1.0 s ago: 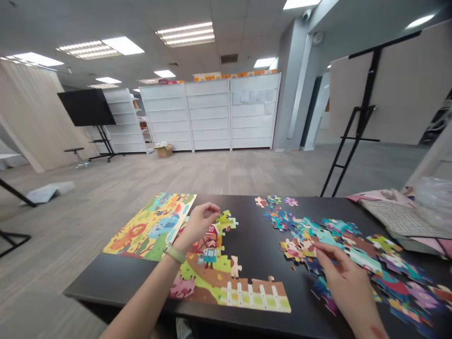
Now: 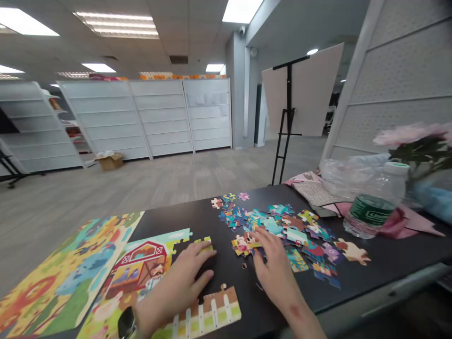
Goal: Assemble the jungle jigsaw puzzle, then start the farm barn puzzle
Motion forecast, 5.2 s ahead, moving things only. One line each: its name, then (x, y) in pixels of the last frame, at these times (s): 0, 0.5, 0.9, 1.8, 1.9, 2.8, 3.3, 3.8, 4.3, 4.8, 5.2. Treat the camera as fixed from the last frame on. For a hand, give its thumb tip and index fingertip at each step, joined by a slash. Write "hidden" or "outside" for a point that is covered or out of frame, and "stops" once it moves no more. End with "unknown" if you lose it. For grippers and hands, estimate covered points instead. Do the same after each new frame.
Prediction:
lime green puzzle piece: (205, 245) (205, 245) (205, 245) (205, 245) (205, 245) (205, 244) (202, 242) (178, 246) (179, 241) (196, 243) (198, 242)
pink pig puzzle piece: (240, 246) (240, 248) (182, 263) (179, 264) stops
left hand: (209, 270)/(219, 254) (238, 256)/(245, 241) (179, 271)/(183, 259) (159, 270)/(177, 268) (154, 260)/(171, 249) (202, 251)/(206, 233) (201, 247)/(204, 235) (177, 250)/(180, 240) (179, 248)/(180, 240) (193, 251)/(197, 240) (197, 250)/(198, 239)
right hand: (260, 252)/(250, 235) (254, 252)/(249, 248) (252, 248)/(250, 245) (249, 250)/(248, 246) (249, 250)/(248, 246) (250, 251)/(245, 248) (257, 247)/(252, 240) (252, 246)/(250, 240) stops

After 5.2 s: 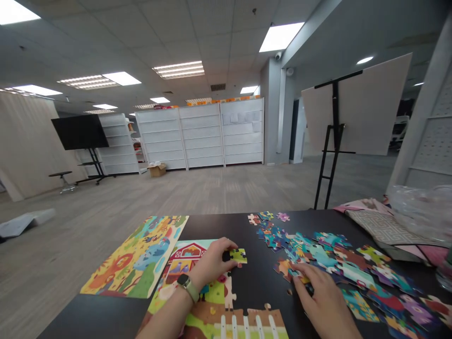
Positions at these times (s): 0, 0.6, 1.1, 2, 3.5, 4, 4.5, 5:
brown and white cow puzzle piece: hidden hidden hidden (299, 275) (262, 296) (264, 288) (272, 290) (269, 296)
left hand: (237, 263)/(238, 252) (227, 271)/(236, 252) (233, 265)/(239, 252) (301, 293)/(305, 263) (255, 286)/(259, 292) (256, 277)/(261, 273) (260, 306)/(263, 279) (263, 310)/(267, 283)
right hand: (296, 275)/(292, 269) (296, 276)/(292, 269) (307, 275)/(301, 265) (319, 290)/(303, 276) (273, 297)/(265, 287) (278, 289)/(271, 274) (280, 279)/(274, 277) (286, 282)/(271, 272)

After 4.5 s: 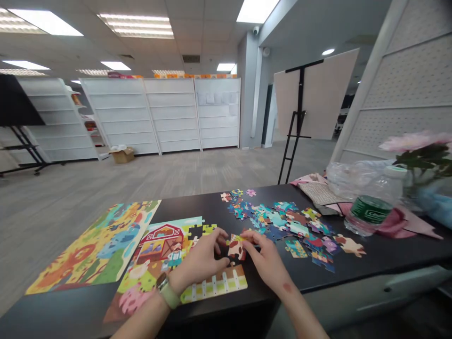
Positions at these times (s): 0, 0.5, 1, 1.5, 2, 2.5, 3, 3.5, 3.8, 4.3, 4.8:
brown and white cow puzzle piece: (237, 249) (235, 253) (230, 254) (231, 254) (231, 253) (226, 248) (195, 227) (200, 221) (193, 228) (190, 230) (193, 233)
left hand: (227, 262)/(230, 242) (229, 264)/(234, 245) (226, 263)/(231, 244) (227, 263)/(231, 249) (227, 252)/(231, 243) (224, 237)/(228, 231) (198, 217)/(200, 216) (196, 218)/(196, 215) (187, 225)/(187, 222) (191, 219)/(197, 219) (191, 240)/(195, 224)
right hand: (244, 239)/(239, 239) (249, 241)/(237, 236) (240, 249)/(234, 241) (239, 251)/(233, 245) (246, 245)/(235, 238) (245, 247)/(236, 245) (243, 245)/(236, 239) stops

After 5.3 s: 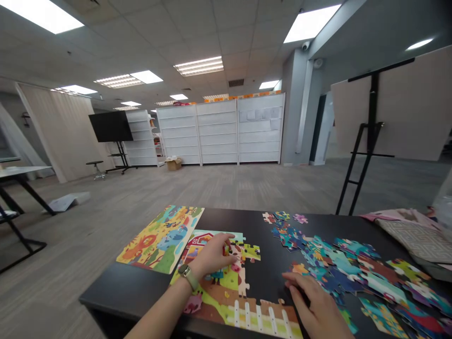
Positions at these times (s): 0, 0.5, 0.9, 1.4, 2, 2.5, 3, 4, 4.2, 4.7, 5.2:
brown and white cow puzzle piece: (234, 250) (233, 247) (226, 229) (236, 240) (235, 236) (235, 244) (236, 243) (237, 240) (235, 245) stops
left hand: (236, 258)/(235, 238) (233, 250)/(234, 240) (228, 232)/(224, 222) (233, 237)/(232, 239) (229, 241)/(227, 233) (233, 237)/(237, 236) (234, 246)/(237, 236) (231, 238)/(234, 229) (231, 238)/(235, 237) (237, 240)/(243, 240) (233, 258)/(237, 241)

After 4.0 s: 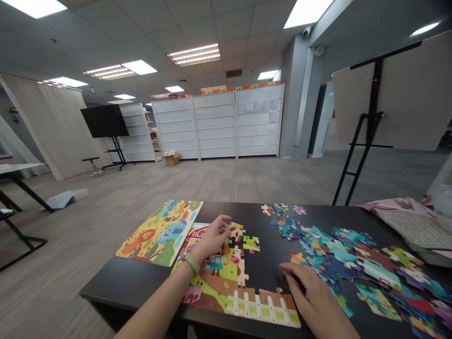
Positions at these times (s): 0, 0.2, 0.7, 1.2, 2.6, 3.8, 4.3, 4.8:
brown and white cow puzzle piece: (236, 233) (234, 237) (234, 239) (234, 240) (233, 242) (234, 240) (234, 241) (249, 251)
left hand: (230, 230)/(233, 221) (231, 230)/(234, 229) (236, 232)/(242, 232) (232, 250)/(236, 233) (233, 246)/(238, 240) (233, 244)/(235, 242) (231, 243)/(235, 243) (240, 254)/(247, 248)

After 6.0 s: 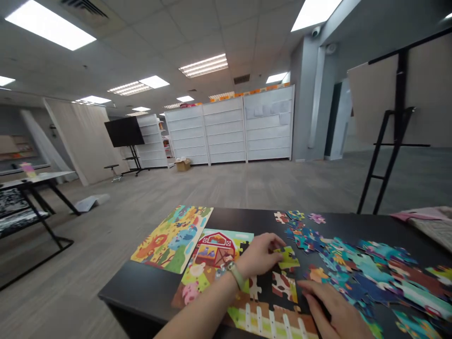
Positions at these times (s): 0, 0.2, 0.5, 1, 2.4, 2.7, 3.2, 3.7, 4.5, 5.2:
lime green puzzle piece: (288, 258) (252, 245) (248, 245) (245, 229) (252, 246) (253, 247) (250, 247) (266, 247) (290, 263) (290, 263)
left hand: (280, 256)/(282, 246) (251, 236)/(254, 236) (246, 235)/(245, 234) (243, 232)/(242, 220) (252, 242)/(253, 240) (252, 242)/(254, 242) (251, 244)/(252, 245) (263, 240)/(262, 241) (304, 317)/(320, 310) (296, 311)/(308, 297)
right hand: (308, 296)/(297, 285) (307, 296)/(297, 287) (307, 295)/(296, 285) (307, 295)/(296, 287) (307, 296)/(296, 287) (307, 296)/(295, 286) (308, 297)/(296, 287) (311, 302)/(293, 294) outside (442, 332)/(417, 307)

